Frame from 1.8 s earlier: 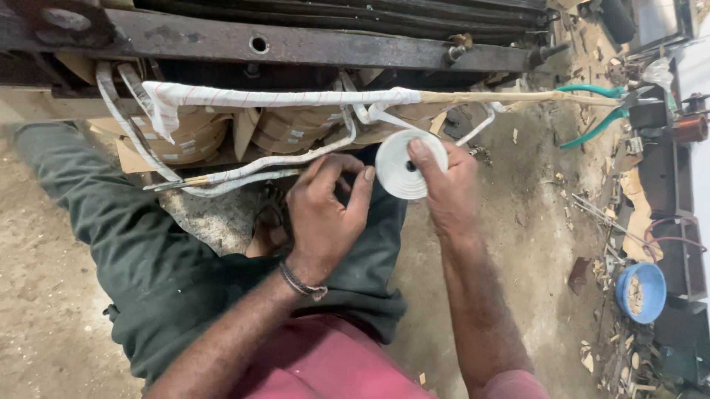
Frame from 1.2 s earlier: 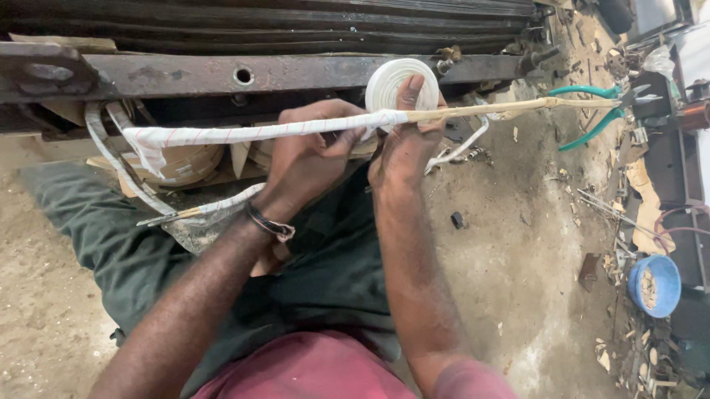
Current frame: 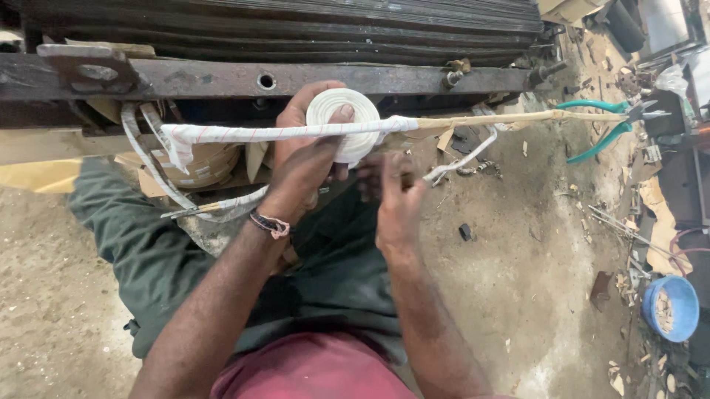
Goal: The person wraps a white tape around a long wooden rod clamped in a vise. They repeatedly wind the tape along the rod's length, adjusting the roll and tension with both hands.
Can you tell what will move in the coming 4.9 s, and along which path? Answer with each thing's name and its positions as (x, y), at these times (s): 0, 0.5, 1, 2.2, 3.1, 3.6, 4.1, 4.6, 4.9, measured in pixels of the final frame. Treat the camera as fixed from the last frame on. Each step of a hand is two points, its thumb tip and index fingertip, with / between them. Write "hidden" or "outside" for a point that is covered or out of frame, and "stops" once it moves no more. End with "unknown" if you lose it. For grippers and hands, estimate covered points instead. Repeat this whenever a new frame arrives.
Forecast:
white tape roll: (343, 124) (344, 154) (407, 164) (418, 111) (340, 115) (347, 153) (410, 166) (400, 138) (399, 124)
left hand: (351, 112)/(343, 92) (344, 152)/(325, 136) (366, 164)/(369, 130) (395, 104)/(390, 73) (367, 133)/(331, 87) (350, 158)/(319, 137) (373, 149)/(371, 124) (370, 125)/(383, 110) (397, 104)/(411, 72)
right hand: (393, 150)/(372, 155) (366, 155)/(360, 157) (412, 145)/(412, 140) (417, 143)/(447, 116) (398, 106)/(381, 107) (371, 153)/(358, 165) (420, 147)/(407, 147) (439, 121)/(413, 112) (454, 108)/(427, 97)

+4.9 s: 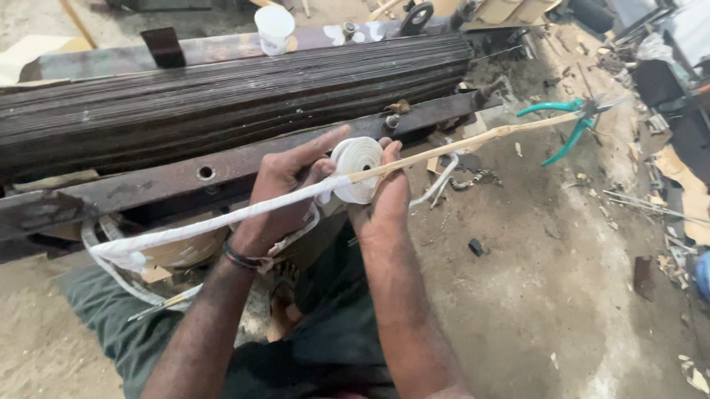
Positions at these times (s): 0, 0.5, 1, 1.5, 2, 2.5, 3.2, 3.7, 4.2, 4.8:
white tape roll: (358, 170) (360, 162) (344, 138) (309, 143) (296, 202) (326, 221) (365, 196) (348, 125) (355, 162) (340, 214)
left hand: (336, 160)/(342, 129) (340, 169)/(352, 154) (315, 153)/(303, 121) (313, 167)/(273, 112) (292, 205)/(280, 191) (318, 242)/(311, 235) (347, 190)/(334, 164) (352, 128)/(341, 140) (358, 148)/(334, 145) (321, 194)/(334, 177)
right hand: (406, 144)/(379, 139) (439, 155)/(392, 123) (373, 161)/(379, 128) (352, 155)/(348, 120) (343, 213)/(333, 207) (327, 217)/(336, 211) (423, 159)/(400, 176) (378, 169)/(347, 151) (372, 171)/(371, 139) (360, 212)/(332, 215)

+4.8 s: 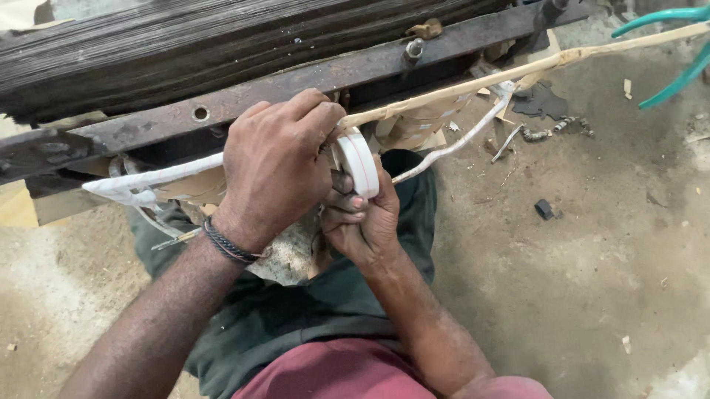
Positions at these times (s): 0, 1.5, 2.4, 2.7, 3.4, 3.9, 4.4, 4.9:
white tape roll: (355, 162) (362, 138) (376, 77) (393, 163) (399, 176) (410, 186) (424, 177) (416, 83)
left hand: (323, 137)/(336, 117) (377, 170)/(337, 128) (369, 56)/(344, 57) (352, 137)/(352, 119) (366, 166)/(399, 139) (387, 170)/(403, 139) (375, 151)/(376, 91) (386, 106)/(384, 68)
right hand: (379, 160)/(346, 162) (372, 182)/(347, 155) (396, 94)/(388, 64) (408, 156)/(392, 132) (413, 153)/(392, 169) (456, 184)/(405, 161) (418, 183)/(441, 158) (410, 68)/(426, 86)

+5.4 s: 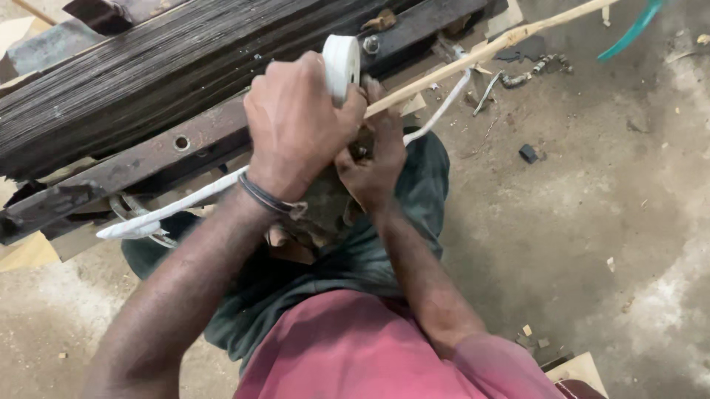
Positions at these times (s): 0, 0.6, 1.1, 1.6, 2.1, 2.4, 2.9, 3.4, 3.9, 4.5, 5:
white tape roll: (343, 69) (373, 149) (384, 76) (364, 23) (356, 83) (389, 137) (404, 98) (393, 39) (381, 80) (434, 122) (403, 36)
left hand: (351, 89)/(317, 91) (344, 115)/(338, 110) (349, 132)/(341, 87) (388, 94)/(351, 84) (362, 69)/(344, 123) (365, 82)/(339, 109) (394, 134)/(365, 93) (400, 68)/(363, 71) (375, 56)/(353, 99) (363, 121)/(371, 96) (419, 110)/(379, 66)
right hand: (335, 130)/(365, 97) (365, 157)/(384, 131) (371, 43)/(379, 21) outside/(366, 14) (348, 115)/(375, 80) (383, 144)/(406, 123) (388, 59)/(391, 54) (437, 81)/(451, 62) (373, 100)/(406, 76) (426, 111)/(451, 87) outside

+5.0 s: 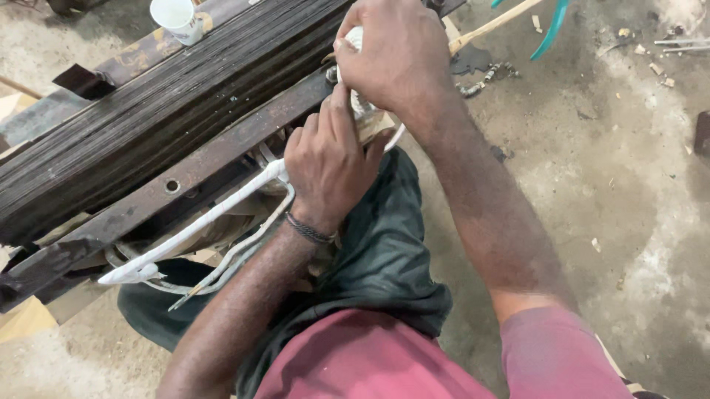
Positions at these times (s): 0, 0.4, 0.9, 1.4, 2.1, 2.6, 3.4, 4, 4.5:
white tape roll: (358, 64) (351, 61) (359, 104) (413, 127) (391, 84) (378, 56) (396, 90) (368, 68) (346, 66)
left hand: (383, 123)/(342, 91) (366, 81)/(339, 93) (359, 90)/(348, 134) (347, 128)/(347, 108) (391, 95)/(360, 72) (390, 91)/(361, 91) (399, 121)/(371, 106) (385, 99)/(355, 106) (365, 92)/(331, 99)
right hand: (339, 37)/(345, 32) (401, 84)/(403, 76) (360, 120)/(374, 93) (404, 112)/(424, 90) (355, 18)/(370, 19) (363, 244)/(371, 242) (393, 273)/(401, 270) (354, 259)/(360, 251) (360, 238)/(367, 230)

